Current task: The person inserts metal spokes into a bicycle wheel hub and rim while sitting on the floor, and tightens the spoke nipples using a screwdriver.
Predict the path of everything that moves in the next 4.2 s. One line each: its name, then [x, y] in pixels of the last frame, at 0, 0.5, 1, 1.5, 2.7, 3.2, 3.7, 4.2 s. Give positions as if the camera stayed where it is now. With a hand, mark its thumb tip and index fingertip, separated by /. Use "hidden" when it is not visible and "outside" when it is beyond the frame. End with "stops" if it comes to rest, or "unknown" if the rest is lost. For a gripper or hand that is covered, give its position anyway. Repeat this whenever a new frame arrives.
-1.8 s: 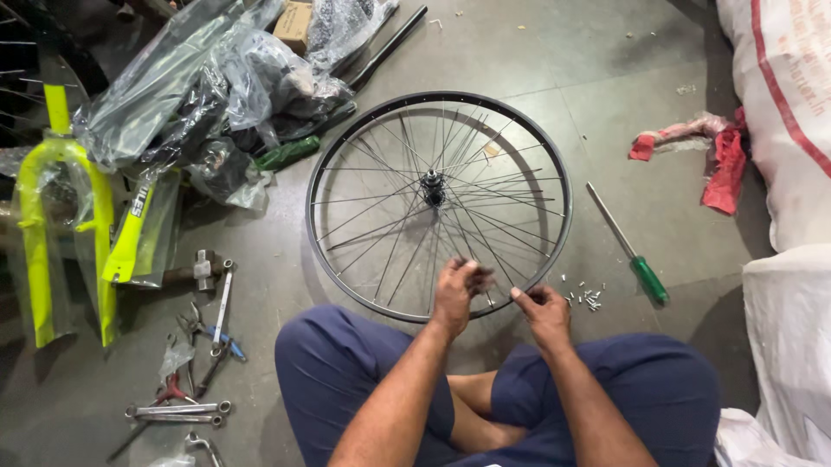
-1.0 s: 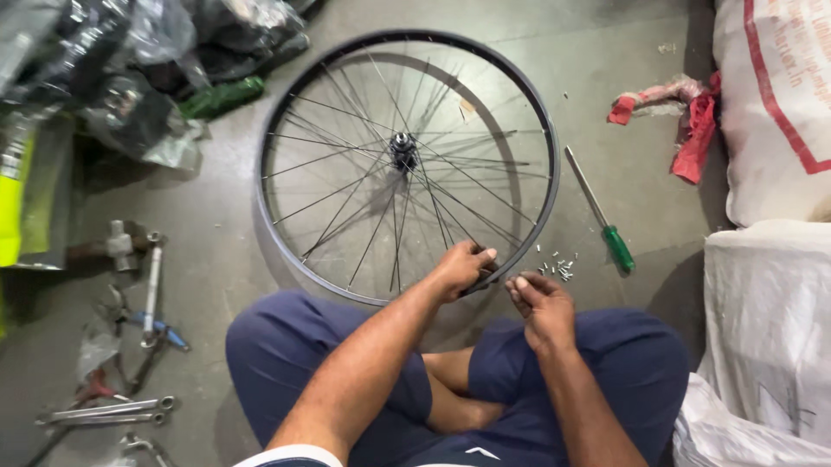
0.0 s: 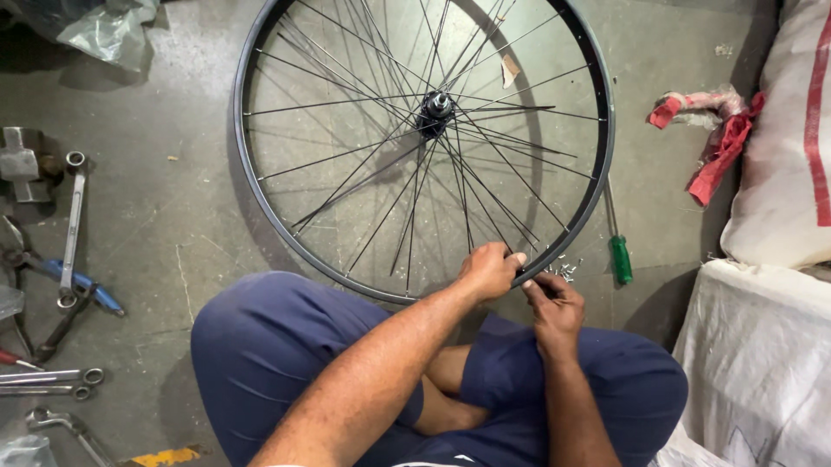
left hand: [522, 256]/[509, 263] [524, 257]/[510, 263] [522, 266]/[510, 267] [524, 265]/[513, 267] [523, 267]/[501, 272] [527, 263]/[504, 271] [530, 264]/[513, 271] [499, 252]/[472, 207]
right hand: [526, 282]/[529, 275] [530, 281]/[535, 275] [528, 285]/[532, 276] [526, 287]/[530, 277] [562, 261]/[566, 257] [544, 277]/[539, 275] [544, 273]/[540, 269] [576, 248]/[571, 244]

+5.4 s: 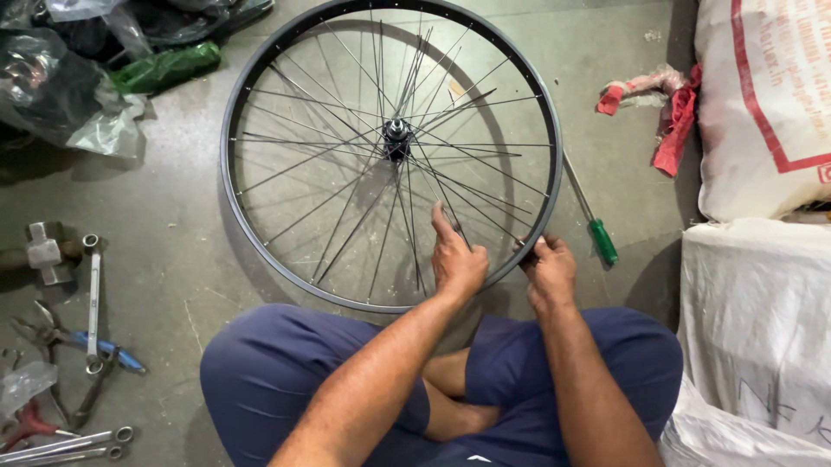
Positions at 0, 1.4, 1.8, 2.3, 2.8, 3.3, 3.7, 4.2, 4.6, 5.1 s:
left hand: [474, 244]/[436, 204] [498, 247]/[484, 243] [498, 246]/[487, 241] [496, 247]/[487, 244] [500, 251]/[474, 243] [491, 262]/[499, 247] [495, 256]/[506, 240] [502, 252]/[508, 239] [499, 254]/[508, 236] [506, 250]/[514, 239]
right hand: [539, 236]/[535, 234] [508, 275]/[524, 270] [509, 275]/[524, 270] [508, 274]/[523, 272] [503, 274]/[507, 265] [501, 274]/[509, 263] [499, 276]/[506, 264] [496, 274]/[504, 262] stops

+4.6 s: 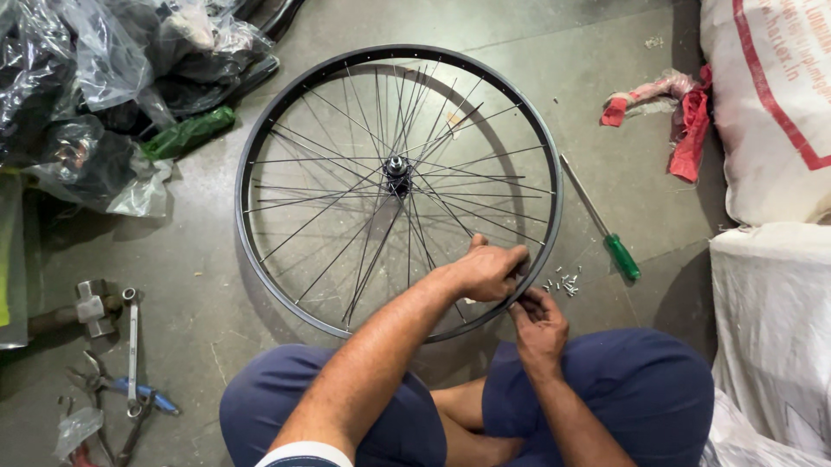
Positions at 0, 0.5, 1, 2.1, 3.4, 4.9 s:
black spoked bicycle wheel: [399, 187] [403, 186] [444, 198] [645, 293] [517, 162] [518, 125]
left hand: [511, 285]/[520, 266] [517, 280]/[526, 269] [519, 295]/[521, 284] outside [513, 291]/[517, 253] [476, 245]/[469, 224]
right hand: [514, 304]/[523, 290] [516, 304]/[527, 286] [576, 311]/[587, 279] [626, 329]/[637, 297] [527, 263]/[524, 217] [553, 234]/[543, 217]

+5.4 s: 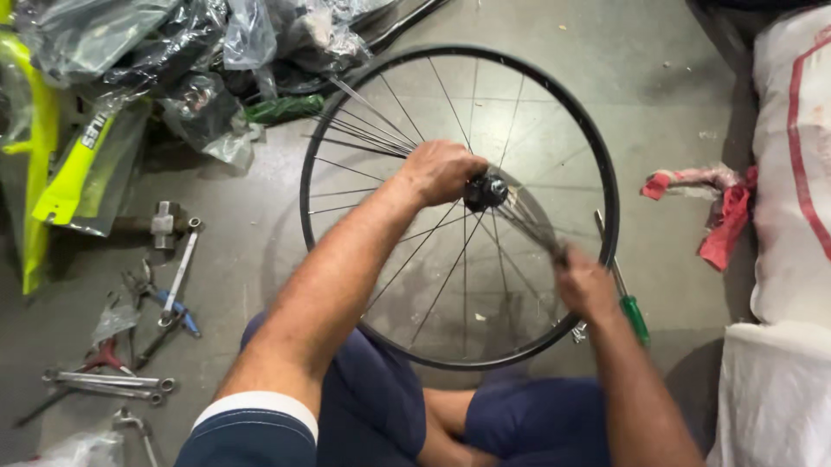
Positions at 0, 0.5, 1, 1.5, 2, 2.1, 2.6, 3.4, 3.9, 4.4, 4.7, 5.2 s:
black spoked bicycle wheel: [465, 202] [435, 214] [441, 209] [438, 208] [438, 215] [436, 214] [433, 213] [432, 212] [431, 209] [435, 212] [437, 213] [436, 206]
left hand: [472, 178]/[476, 179] [440, 168]/[439, 176] [434, 186]/[442, 154] [452, 238]/[425, 205] [449, 247]/[417, 219] [446, 246]/[420, 220] [431, 234]/[427, 227] [435, 232]/[432, 229] [418, 212]/[411, 192] [439, 241]/[427, 239] [444, 255]/[440, 254] [457, 253]/[438, 248]
right hand: [556, 260]/[564, 244] [452, 291]/[458, 301] [424, 304]/[453, 290] [456, 225]/[463, 216] [462, 226]/[468, 226] [461, 229]/[467, 228] [457, 236]/[473, 222] [472, 265]/[496, 249] [422, 293]/[414, 292] [418, 311]/[407, 306] [450, 335]/[456, 326] [521, 313]/[539, 312]

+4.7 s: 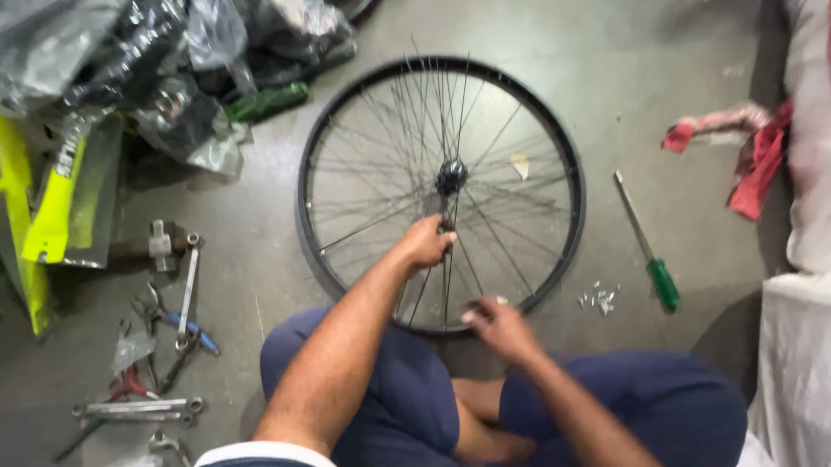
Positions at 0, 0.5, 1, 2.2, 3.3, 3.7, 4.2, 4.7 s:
black spoked bicycle wheel: [444, 189] [441, 179] [449, 179] [447, 176] [439, 179] [434, 174] [422, 161] [432, 158]
left hand: [455, 235]/[451, 234] [470, 235]/[448, 230] [475, 239]/[448, 226] [474, 236]/[445, 221] [464, 231]/[462, 239] [486, 278]/[469, 274] [489, 270]/[477, 261] [495, 265]/[481, 260]
right hand: [467, 319]/[474, 306] [540, 284]/[559, 281] [540, 279]/[556, 277] [560, 258]/[578, 248] [546, 255]/[566, 242] [553, 241]/[571, 223] [638, 302]/[644, 266] [588, 329]/[585, 291]

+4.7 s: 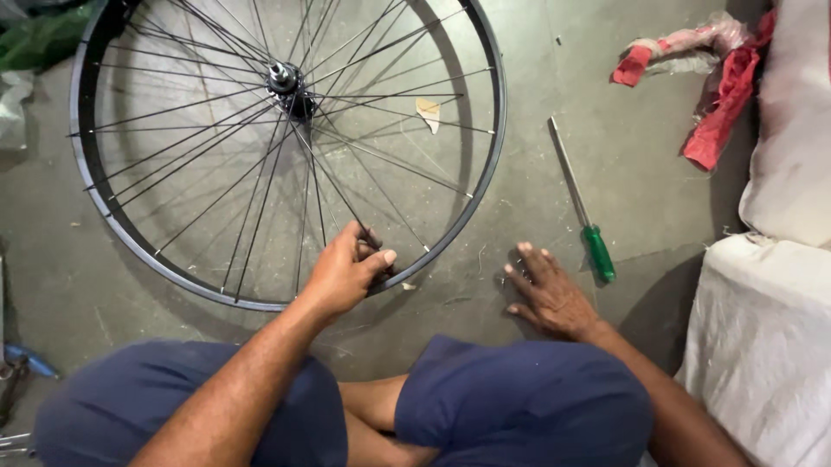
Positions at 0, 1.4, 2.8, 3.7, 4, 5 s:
black spoked bicycle wheel: [291, 109] [272, 109] [312, 112] [314, 115] [317, 114] [306, 113]
handful of silver spoke nipples: [530, 274] [605, 276] hidden hidden hidden [441, 294]
left hand: [391, 254]/[376, 245] [380, 242]/[375, 242] [428, 261]/[414, 244] [426, 263]/[411, 253] [415, 282]/[423, 263] [412, 276]/[431, 260]
right hand: [512, 307]/[512, 262] [614, 267]/[606, 256] [445, 290]/[451, 279] [443, 281]/[451, 268] [440, 281]/[445, 270] [440, 299]/[440, 270]

